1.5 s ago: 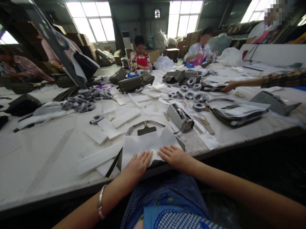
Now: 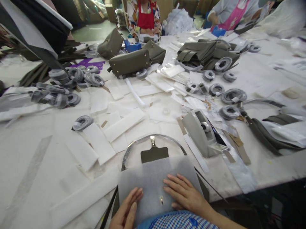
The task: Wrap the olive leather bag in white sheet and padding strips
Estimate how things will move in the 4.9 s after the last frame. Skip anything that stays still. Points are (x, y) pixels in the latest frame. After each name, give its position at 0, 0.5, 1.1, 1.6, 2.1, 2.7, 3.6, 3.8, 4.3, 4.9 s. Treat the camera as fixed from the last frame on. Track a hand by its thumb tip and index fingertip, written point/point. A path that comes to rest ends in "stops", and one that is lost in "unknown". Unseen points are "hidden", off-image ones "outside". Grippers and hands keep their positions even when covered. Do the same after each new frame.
olive leather bag: (157, 180) (155, 171) (155, 171) (155, 171) (156, 175) (159, 180) (157, 190) (158, 190) (157, 186) (158, 191)
white wrapping sheet: (158, 188) (156, 176) (156, 177) (155, 180) (159, 186) (168, 190) (163, 208) (164, 208) (153, 199) (152, 196)
right hand: (171, 207)/(164, 188) (175, 178)/(163, 171) (166, 172)/(165, 164) (164, 171)/(169, 166) (163, 172)/(167, 164) (157, 148)/(156, 142) (167, 192)/(156, 194) (166, 193)/(156, 194) (158, 193)/(160, 191) (168, 197)/(164, 191)

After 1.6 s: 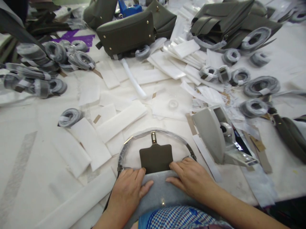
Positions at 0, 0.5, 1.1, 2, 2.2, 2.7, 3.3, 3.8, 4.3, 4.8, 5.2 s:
olive leather bag: (158, 180) (159, 184) (163, 192) (161, 206) (162, 207) (160, 200) (163, 209) (160, 208) (153, 206) (160, 214) (158, 205)
white wrapping sheet: (159, 191) (163, 197) (174, 203) (167, 227) (169, 228) (156, 216) (154, 212) (160, 216) (149, 213) (153, 218) (150, 212)
wide white foam padding strip: (79, 204) (79, 204) (79, 204) (79, 204) (79, 204) (79, 204) (79, 204) (79, 204) (76, 207) outside (161, 211)
left hand: (152, 182)/(144, 174) (163, 224)/(163, 196) (161, 221)/(166, 197) outside/(160, 216) outside outside outside/(170, 226) outside outside/(170, 228) outside outside/(169, 228)
right hand: (169, 180)/(175, 174) (168, 179)/(172, 171) (162, 156)/(160, 146) (172, 207)/(159, 209) (171, 208)/(159, 209) (161, 206)/(164, 202) (176, 222)/(170, 212) (157, 194)/(149, 185) (93, 209)/(71, 196) outside (182, 217)/(162, 215)

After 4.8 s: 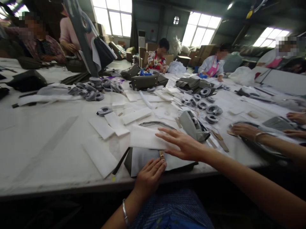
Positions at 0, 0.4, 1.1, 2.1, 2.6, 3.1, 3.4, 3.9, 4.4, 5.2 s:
olive leather bag: (160, 155) (159, 152) (167, 152) (166, 153) (165, 153) (164, 153) (163, 152) (162, 152) (161, 152) (164, 152)
white wrapping sheet: (155, 158) (154, 156) (157, 152) (161, 158) (163, 161) (162, 159) (162, 158) (159, 158) (156, 159) (156, 156)
wide white foam padding strip: (154, 138) (161, 156) (165, 155) stops
narrow white strip: (146, 101) (146, 101) (146, 101) (146, 101) (146, 101) (146, 101) (146, 101) (145, 99) (144, 101) (174, 169)
small translucent plastic piece: hidden hidden hidden outside (222, 200) hidden hidden hidden hidden hidden
left hand: (161, 172)/(167, 164) (161, 173)/(166, 165) (170, 165)/(173, 151) unknown
right hand: (166, 151)/(156, 135) (174, 165)/(161, 157) (171, 167)/(161, 159) outside (223, 201)/(216, 204) (217, 209)/(210, 211) (205, 145)/(199, 143) (147, 104)/(148, 103) (165, 111)/(162, 107) (201, 171)/(196, 165)

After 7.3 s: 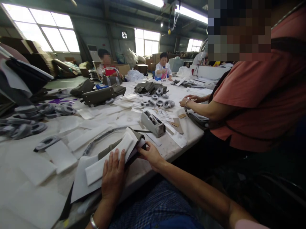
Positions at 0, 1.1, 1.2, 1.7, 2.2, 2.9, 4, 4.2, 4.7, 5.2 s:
olive leather bag: (110, 163) (111, 160) (111, 161) (110, 160) (110, 159) (119, 160) (111, 156) (110, 155) (112, 155) (112, 155)
white wrapping sheet: (103, 173) (104, 168) (104, 169) (103, 168) (103, 168) (116, 171) (108, 164) stops
wide white foam padding strip: (110, 162) (112, 158) (112, 159) (111, 157) (111, 158) (122, 162) (115, 156) stops
small translucent plastic piece: hidden (164, 164) (136, 179) (136, 179) (136, 179) (136, 179) (136, 179) hidden hidden hidden
small translucent plastic piece: hidden hidden hidden hidden hidden hidden (131, 142) (136, 150) (135, 150) (139, 155)
left hand: (126, 165)/(123, 151) (123, 164)/(123, 150) (123, 164)/(124, 150) (122, 163)/(122, 150) (120, 163)/(122, 150) (128, 170)/(133, 158) (119, 161)/(126, 149) (119, 161)/(127, 148) (122, 160)/(130, 149) (122, 161)/(130, 150)
right hand: (137, 147)/(140, 144) (165, 158)/(163, 160) (164, 152)/(162, 151) (153, 174)/(152, 157) (132, 158)/(126, 157) (132, 135)/(130, 136) (132, 142)/(132, 142) (135, 151)/(134, 150) (119, 144)/(115, 141) (126, 143)/(126, 143)

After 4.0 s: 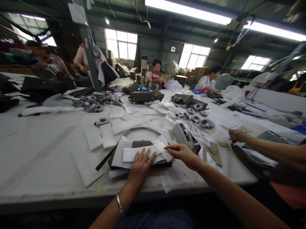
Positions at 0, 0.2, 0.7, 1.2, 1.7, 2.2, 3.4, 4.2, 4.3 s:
small translucent plastic piece: (167, 183) hidden hidden hidden hidden hidden (163, 180) (164, 189) (166, 193)
small translucent plastic piece: (164, 149) (166, 159) (162, 159) (164, 165) (162, 167) (162, 165) (164, 151) stops
left hand: (147, 161)/(156, 153) (146, 161)/(158, 153) (149, 161)/(160, 155) (149, 162)/(160, 156) (149, 166)/(160, 157) (160, 164)/(162, 157) stops
right hand: (166, 150)/(164, 150) (167, 160)/(164, 158) (151, 146)/(147, 141) (156, 147)/(154, 146) (161, 167)/(157, 148) (161, 168)/(157, 148) (169, 184)/(167, 187) (167, 189)/(167, 191) (164, 168)/(161, 165)

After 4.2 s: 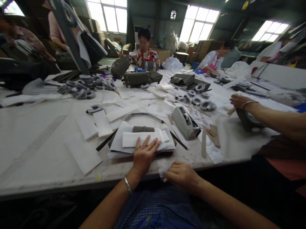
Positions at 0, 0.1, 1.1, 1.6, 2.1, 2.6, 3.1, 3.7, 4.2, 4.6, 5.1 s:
small translucent plastic piece: (163, 172) (164, 175) (164, 175) (164, 175) (164, 175) (164, 175) (163, 172) (163, 180) (164, 143) (163, 144) (161, 146)
left hand: (158, 151)/(161, 142) (158, 151)/(161, 142) (158, 152)/(160, 142) (154, 156)/(161, 142) (153, 156)/(161, 142) (159, 152)/(161, 142) (159, 152)/(161, 142) (159, 152)/(161, 143) (154, 152)/(159, 146) (155, 151)/(158, 146) (153, 151)/(159, 143)
right hand: (166, 173)/(165, 174) (163, 154)/(159, 151) (171, 159)/(165, 153) (168, 154)/(164, 155) (169, 153)/(164, 153) (171, 158)/(165, 156) (168, 171)/(161, 169) (171, 182)/(163, 182) (166, 142)/(163, 142) (159, 140)/(160, 140) (160, 137)/(161, 135)

